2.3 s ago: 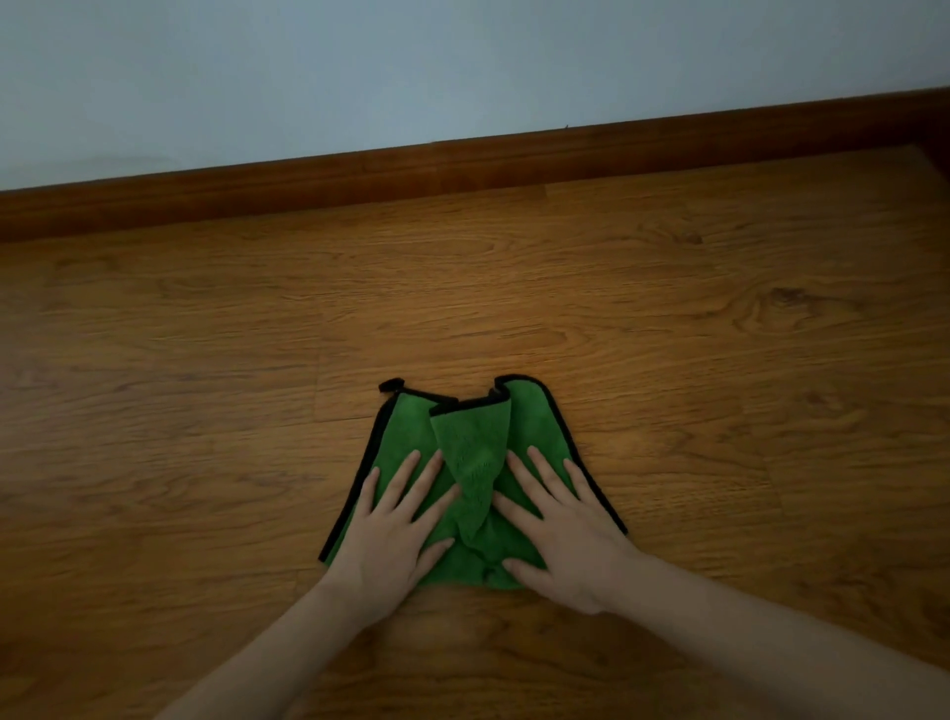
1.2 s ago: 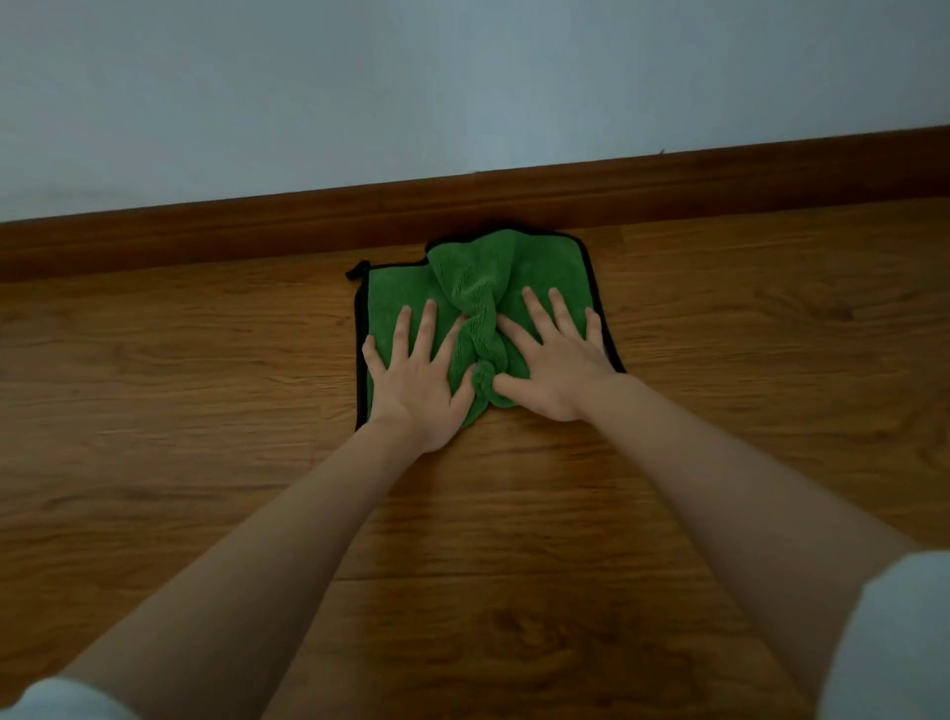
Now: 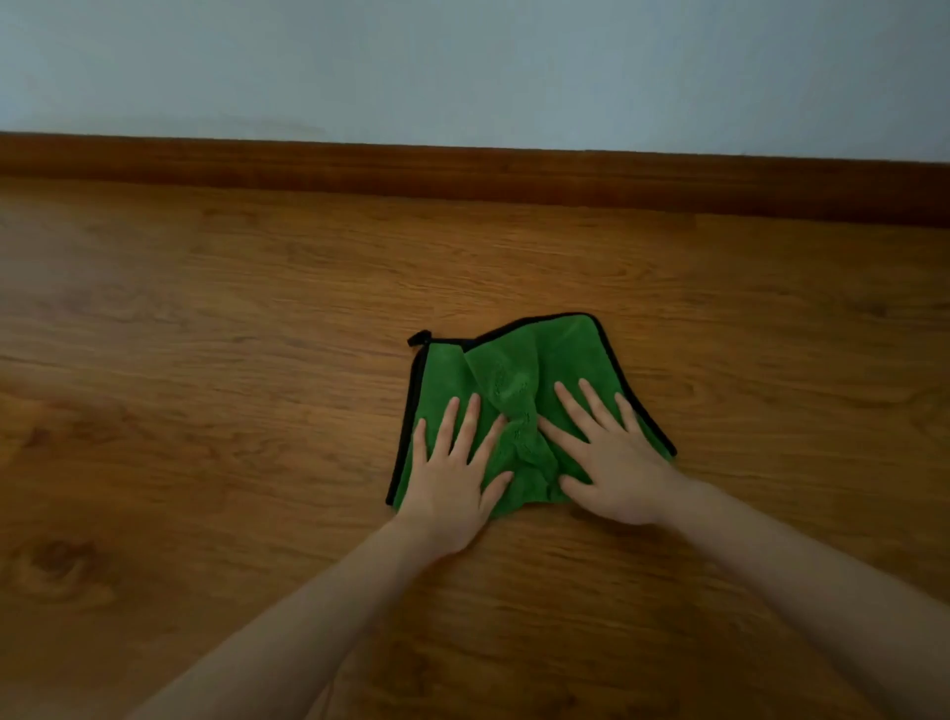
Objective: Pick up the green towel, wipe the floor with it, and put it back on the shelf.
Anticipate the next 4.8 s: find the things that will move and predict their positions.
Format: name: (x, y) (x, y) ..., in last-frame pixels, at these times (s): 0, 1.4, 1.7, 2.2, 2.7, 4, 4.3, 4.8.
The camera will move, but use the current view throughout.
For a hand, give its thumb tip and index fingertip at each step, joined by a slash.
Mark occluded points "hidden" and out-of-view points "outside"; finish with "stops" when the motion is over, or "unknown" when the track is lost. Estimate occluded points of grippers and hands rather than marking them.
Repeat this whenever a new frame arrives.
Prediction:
green towel with black trim: (520, 416) (420, 608) (279, 689) (270, 504) (347, 654) (435, 328) (418, 292) (328, 350)
left hand: (516, 466)/(504, 408) (405, 705)/(386, 610) outside/(261, 668) (249, 561)/(216, 494) outside/(322, 662) (417, 357)/(405, 304) (390, 316)/(387, 265) (285, 390)/(294, 333)
right hand: (549, 473)/(533, 404) (461, 713)/(425, 612) outside/(247, 714) (308, 545)/(311, 469) outside/(367, 660) (450, 364)/(472, 310) (434, 334)/(450, 279) (365, 399)/(356, 343)

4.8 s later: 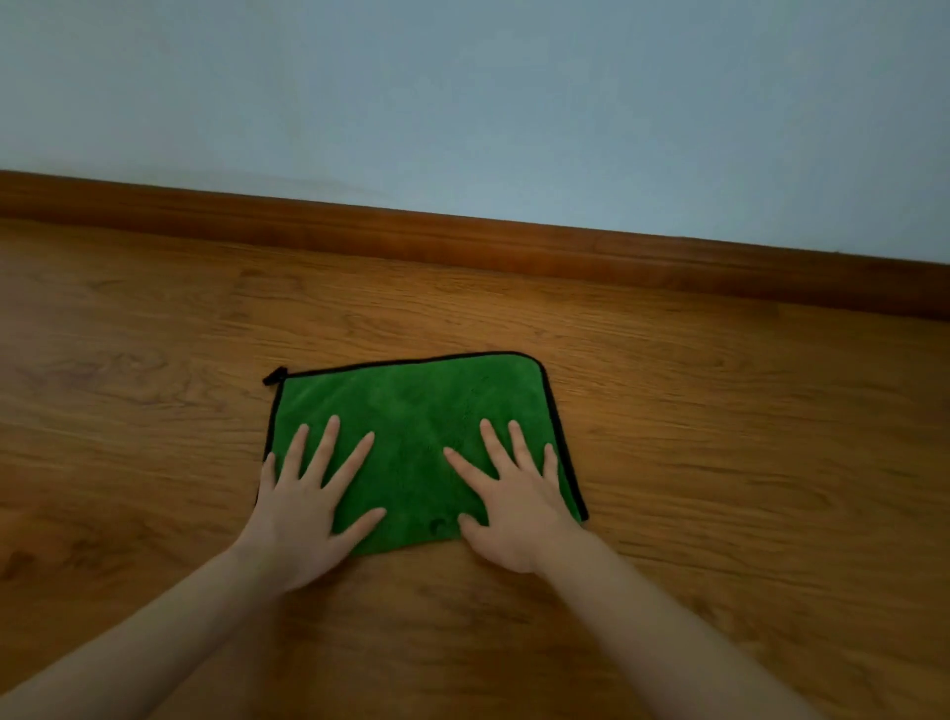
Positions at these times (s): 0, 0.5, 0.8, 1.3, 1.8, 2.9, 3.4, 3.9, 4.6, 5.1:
green towel with black trim: (416, 450) (428, 699) outside outside outside outside outside (257, 646) outside (33, 696)
left hand: (380, 509)/(370, 426) outside/(333, 692) outside outside outside/(221, 686) outside outside (204, 686)/(183, 586) outside outside
right hand: (456, 508)/(442, 438) outside/(460, 688) outside outside outside outside outside (263, 712)/(297, 591) outside outside/(50, 676)

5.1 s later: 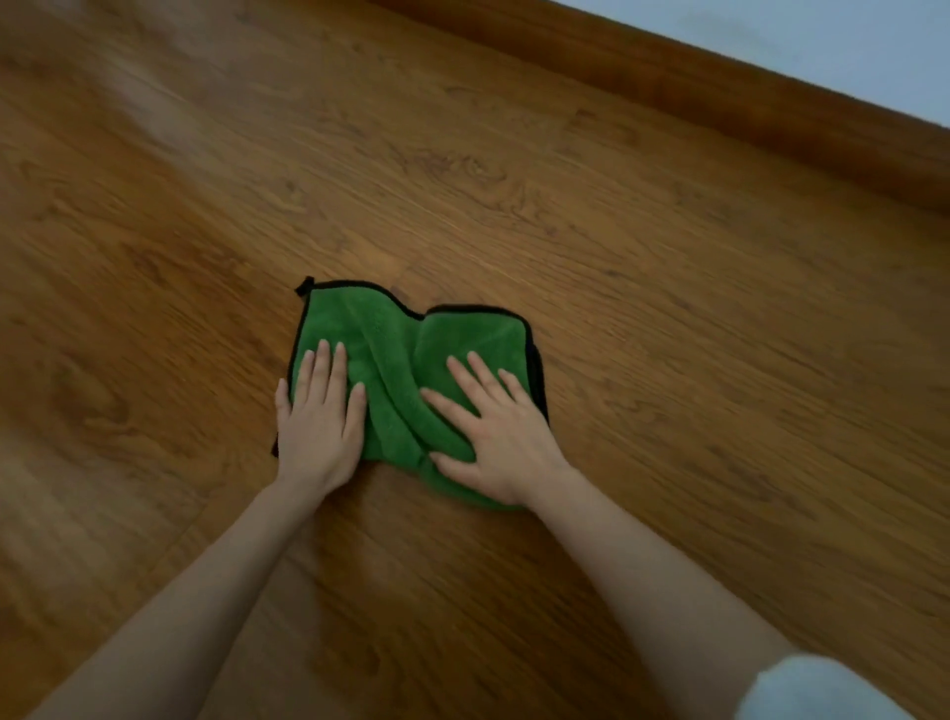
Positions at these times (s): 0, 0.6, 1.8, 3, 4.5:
green towel with black trim: (411, 389) (650, 254) (694, 317) (421, 437) (358, 455)
left hand: (363, 384)/(338, 344) (647, 244)/(610, 206) (615, 330)/(602, 269) (415, 572)/(381, 496) (287, 469)/(324, 421)
right hand: (431, 449)/(424, 381) (865, 401)/(886, 341) (725, 400)/(738, 342) (512, 538)/(480, 480) (325, 516)/(374, 505)

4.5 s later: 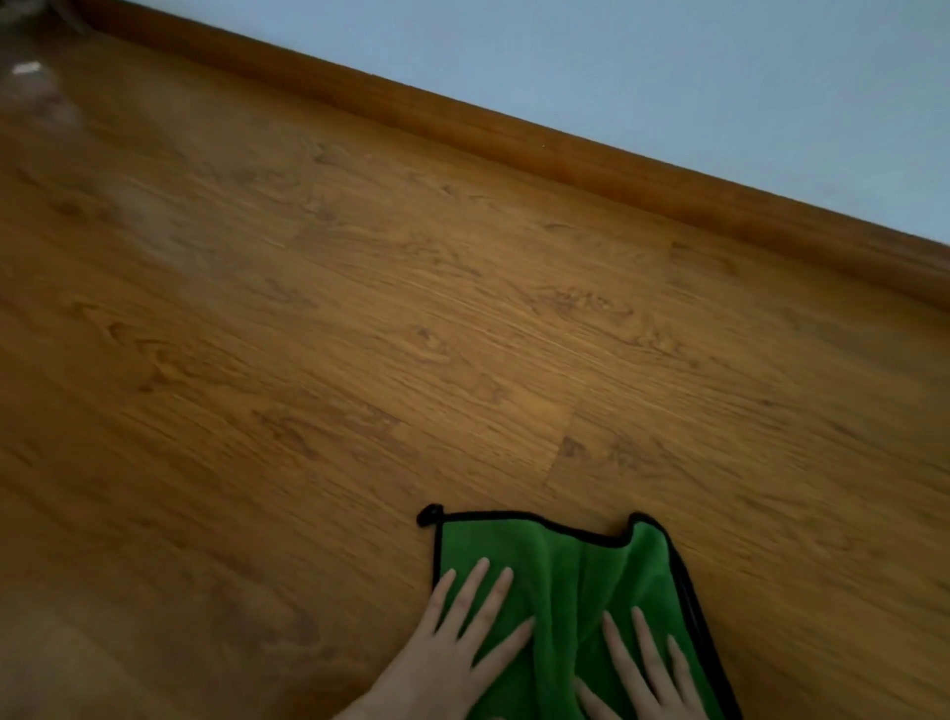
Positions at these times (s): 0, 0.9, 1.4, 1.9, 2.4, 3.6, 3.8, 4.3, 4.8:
green towel with black trim: (564, 631) (459, 460) (474, 379) (482, 299) (482, 244) (484, 297) (486, 324) (487, 399) (431, 563)
left hand: (505, 668)/(520, 595) (421, 456)/(413, 386) (462, 373)/(430, 316) (477, 305)/(447, 259) (475, 244)/(447, 209) (466, 308)/(451, 276) (466, 332)/(451, 298) (468, 411)/(450, 387) (381, 611)/(373, 574)
right hand: (560, 719)/(573, 681) (473, 505)/(470, 450) (485, 407)/(497, 379) (484, 316)/(484, 275) (483, 252)/(486, 217) (492, 306)/(490, 274) (493, 339)/(491, 303) (496, 417)/(490, 378) (429, 623)/(416, 558)

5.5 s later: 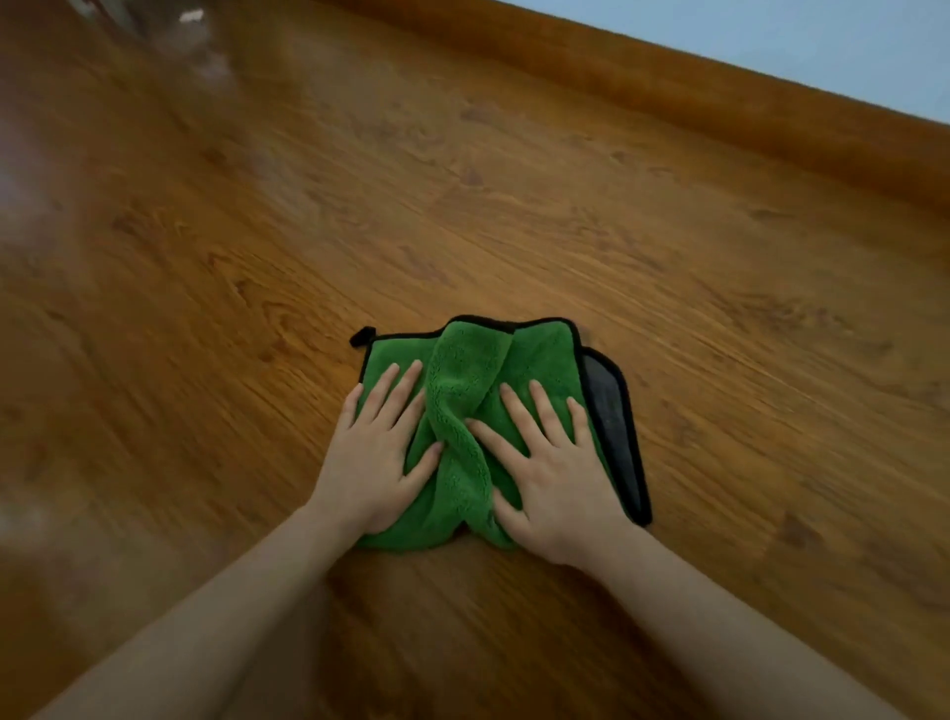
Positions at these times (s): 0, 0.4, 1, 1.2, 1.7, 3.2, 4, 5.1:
green towel with black trim: (482, 432) (457, 307) (450, 284) (467, 320) (594, 407) (735, 453) (559, 453) (588, 477)
left hand: (446, 434)/(433, 380) (427, 309)/(410, 267) (423, 288)/(396, 254) (437, 329)/(412, 289) (550, 412)/(521, 359) (664, 442)/(665, 380) (515, 500)/(479, 422) (689, 581)/(705, 487)
right hand: (480, 480)/(469, 412) (455, 331)/(443, 283) (456, 305)/(448, 262) (473, 346)/(464, 300) (641, 451)/(620, 383) (778, 496)/(760, 418) (691, 498)/(653, 426) (858, 468)/(847, 452)

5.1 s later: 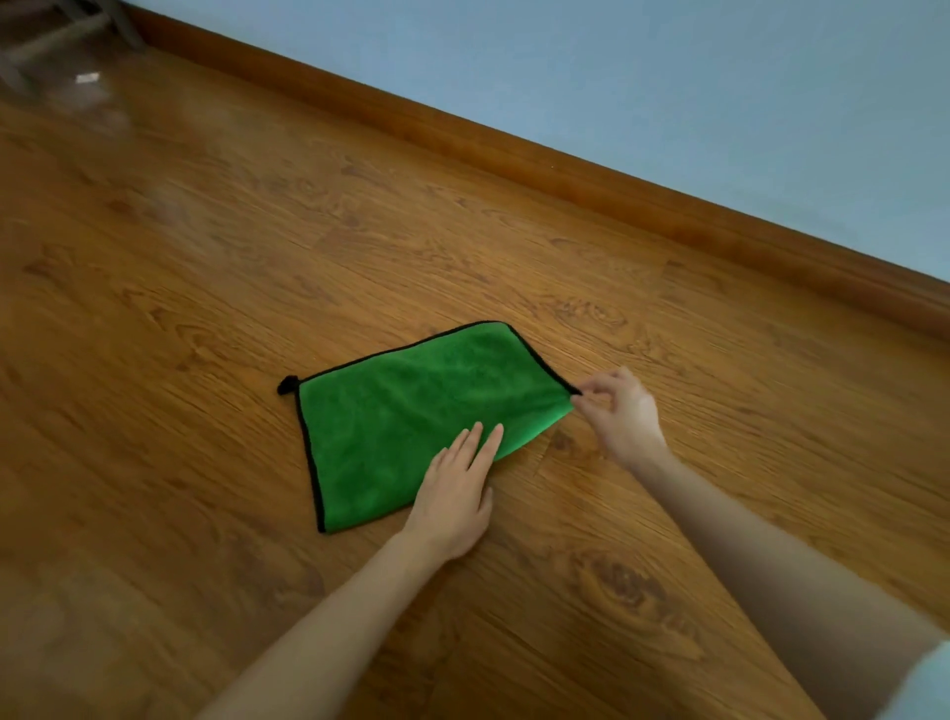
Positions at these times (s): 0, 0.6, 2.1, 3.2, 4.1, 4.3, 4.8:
green towel with black trim: (423, 419) (454, 423) (403, 437) (430, 439) (431, 431) (435, 410) (325, 280)
left hand: (489, 475)/(494, 415) (477, 469)/(476, 421) (367, 445)/(331, 438) (421, 493)/(428, 440) (391, 456)/(402, 419) (388, 426)/(403, 386) (240, 323)/(280, 252)
right hand: (574, 390)/(573, 384) (573, 425)/(589, 427) (435, 439)/(449, 415) (493, 461)/(483, 438) (510, 423)/(501, 414) (528, 373)/(516, 380) (521, 135)/(493, 141)

